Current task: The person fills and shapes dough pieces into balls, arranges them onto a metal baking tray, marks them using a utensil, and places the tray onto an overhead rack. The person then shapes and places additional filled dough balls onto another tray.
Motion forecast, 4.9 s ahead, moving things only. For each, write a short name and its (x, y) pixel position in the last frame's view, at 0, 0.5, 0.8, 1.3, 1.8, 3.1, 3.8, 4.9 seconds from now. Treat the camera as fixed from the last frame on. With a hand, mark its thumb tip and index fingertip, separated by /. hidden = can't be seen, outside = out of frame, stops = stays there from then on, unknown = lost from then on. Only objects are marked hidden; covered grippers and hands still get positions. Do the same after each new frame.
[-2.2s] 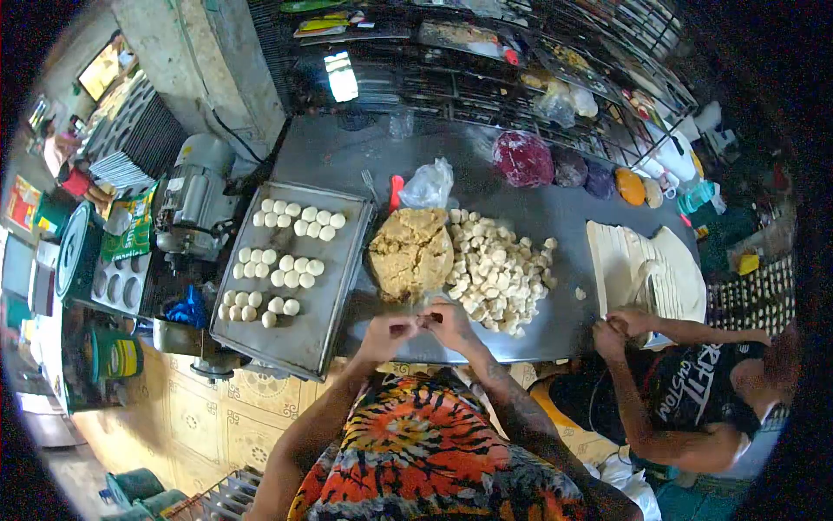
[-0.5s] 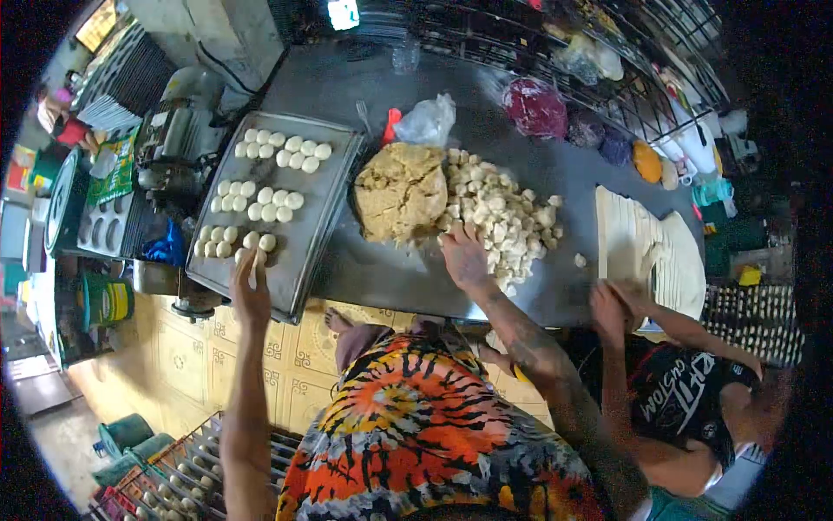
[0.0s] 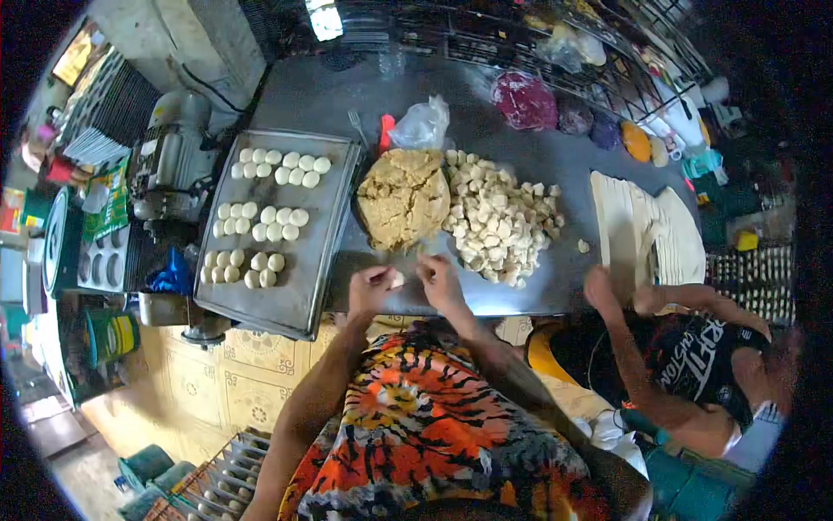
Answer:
filled dough ball: (396, 279) (365, 294) (368, 293) (389, 303) (388, 258) (388, 280) (390, 281) (288, 264)
left hand: (394, 278)/(391, 271) (360, 296)/(359, 288) (368, 294)/(366, 291) (392, 299)/(393, 300) (389, 259)/(386, 254) (375, 281)/(382, 272) (389, 279)/(384, 262) (335, 283)/(334, 265)
right hand: (418, 268)/(421, 262) (404, 248)/(412, 244) (407, 253)/(410, 253) (423, 275)/(425, 272) (392, 271)/(395, 253) (392, 286)/(388, 274) (400, 281)/(388, 273) (458, 231)/(457, 227)

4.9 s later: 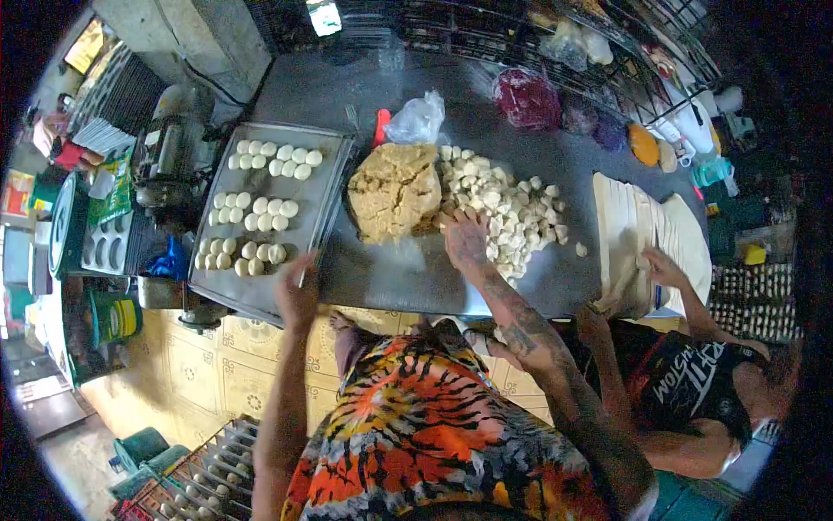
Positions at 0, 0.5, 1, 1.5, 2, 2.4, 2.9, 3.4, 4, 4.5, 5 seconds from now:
filled dough ball: hidden (357, 282) (352, 282) (370, 296) (357, 278) (384, 266) (381, 264) (370, 249) (376, 256) (373, 266) (375, 259)
left hand: (318, 274)/(318, 256) (355, 292)/(356, 283) (347, 290)/(349, 280) (371, 298)/(372, 297) (354, 280)/(354, 280) (382, 269)/(382, 268) (374, 248)/(382, 254) (357, 253)/(360, 250) (381, 271)/(382, 264) (358, 276)/(365, 261) (363, 271)/(361, 258)
right hand: (446, 227)/(445, 223) (395, 237)/(400, 231) (391, 247)/(393, 242) (395, 252)/(394, 242) (400, 259)/(396, 247) (401, 264)/(395, 256) (385, 265)/(385, 259) (378, 254)/(377, 248) (386, 266)/(382, 254) (377, 275)/(376, 265) (381, 261)/(376, 256)

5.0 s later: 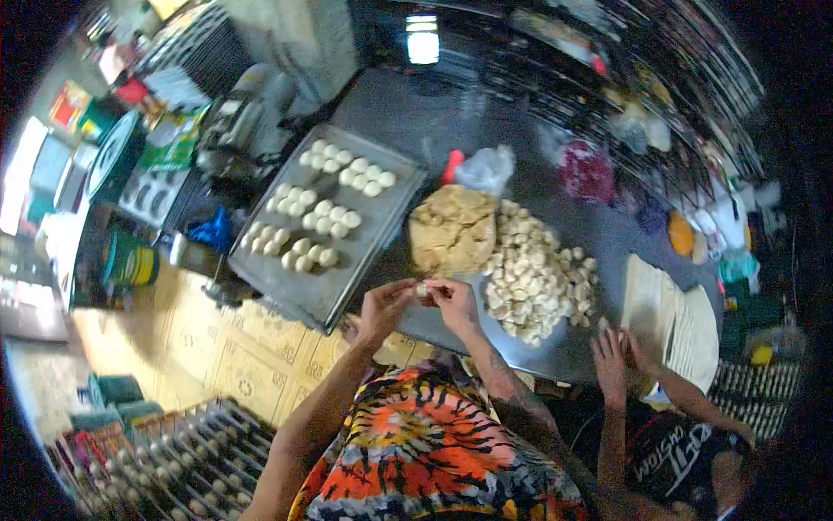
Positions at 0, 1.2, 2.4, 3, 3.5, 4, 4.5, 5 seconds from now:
metal fork: (428, 151) (428, 150) (359, 262) (370, 264) (342, 236) (304, 244) (291, 226) (282, 215)
filled dough ball: (422, 289) (318, 271) stops
left hand: (413, 298)/(413, 285) (272, 295)/(272, 282) (322, 303)/(326, 298) (238, 260)/(232, 242) (241, 263)/(236, 242) (242, 260)/(234, 239) (241, 263)/(233, 241) (237, 258)/(227, 237)
right hand: (429, 293)/(425, 287) (433, 152)/(434, 152) (353, 286)/(358, 268) (331, 273)/(331, 275) (311, 241)/(319, 248) (281, 255)/(289, 256) (265, 237)/(273, 243) (258, 227)/(267, 234)

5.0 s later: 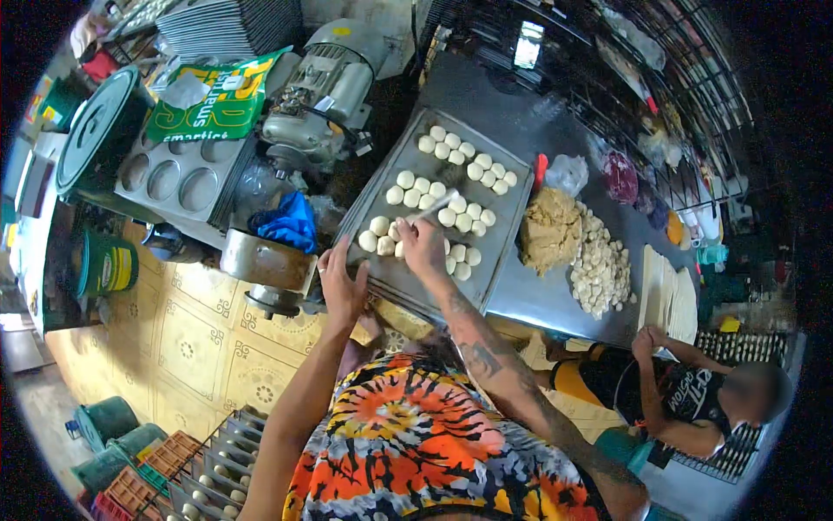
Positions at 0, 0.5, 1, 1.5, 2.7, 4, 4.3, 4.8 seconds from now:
metal fork: (429, 211) (414, 198) (438, 172) (454, 166) (518, 212) (516, 157) (514, 139) (484, 136)
right hand: (397, 224)/(403, 232) (382, 208)/(386, 215) (417, 188)/(428, 200) (442, 188)/(446, 199) (487, 218)/(489, 223) (498, 167)/(497, 167) (493, 149)/(495, 156) (465, 147)/(467, 155)

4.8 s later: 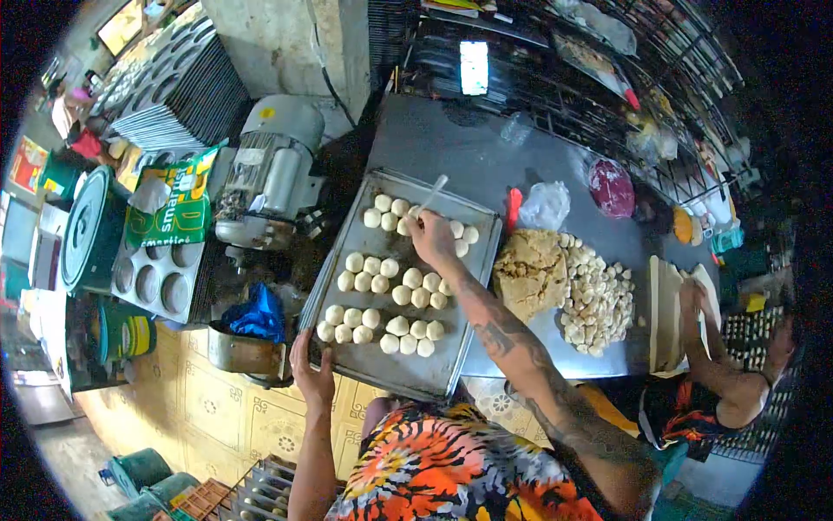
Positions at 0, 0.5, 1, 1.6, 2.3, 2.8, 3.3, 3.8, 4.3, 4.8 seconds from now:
metal baking tray with dough balls: (398, 281) (398, 281) (400, 281) (417, 300) (395, 269) (517, 39) (622, 37) hidden hidden hidden
metal fork: (429, 197) (418, 169) (436, 192) (498, 391) (616, 349) (628, 321) (628, 319) (585, 311) (575, 234) (576, 238)
filled dough ball: (407, 344) (407, 344) (407, 344) (436, 364) (420, 349) (565, 79) (664, 58) hidden hidden hidden
filled dough ball: (435, 331) (435, 331) (435, 331) (461, 345) (455, 319) (602, 78) hidden hidden hidden hidden
filled dough ball: (426, 348) (426, 348) (426, 348) (454, 361) (443, 344) (583, 96) (672, 68) hidden hidden hidden
left hand: (328, 357)/(309, 333) (329, 357)/(310, 333) (319, 356)/(304, 337) (345, 414)/(348, 416) (403, 415)/(407, 413) (535, 153)/(548, 133) (655, 71)/(654, 64) (618, 146)/(615, 141) (503, 382)/(493, 371) (504, 366)/(503, 353)
right hand: (409, 216)/(416, 222) (392, 188)/(398, 194) (399, 215)/(403, 218) (479, 401)/(472, 394) (587, 374)/(573, 372) (589, 330)/(583, 330) (593, 335)/(593, 339) (569, 340)/(571, 332) (568, 256)/(570, 251) (570, 300)/(572, 296)

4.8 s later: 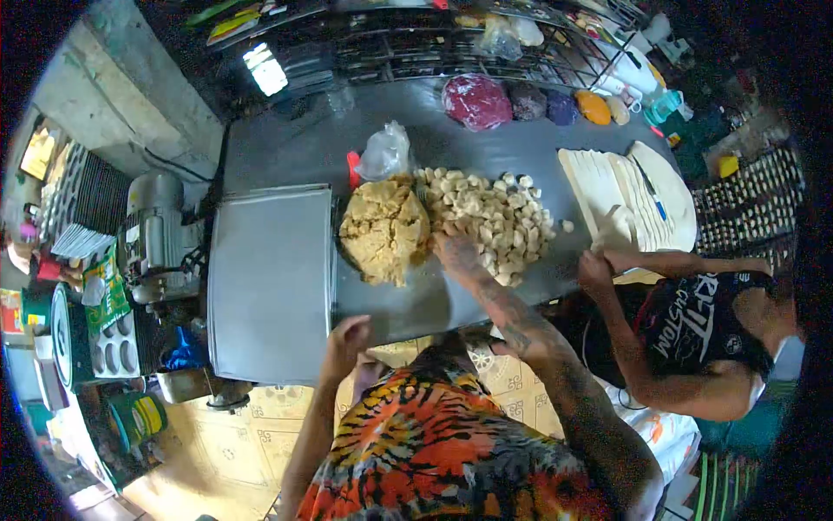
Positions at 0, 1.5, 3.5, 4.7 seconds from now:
filled dough ball: hidden (387, 317) (387, 280) (232, 222)
left hand: (366, 331)/(366, 318) (387, 322)/(387, 320) (380, 285)/(377, 277) (234, 254)/(226, 241)
right hand: (439, 237)/(440, 231) (406, 287)/(405, 283) (389, 283)/(383, 284) (438, 299)/(420, 276)

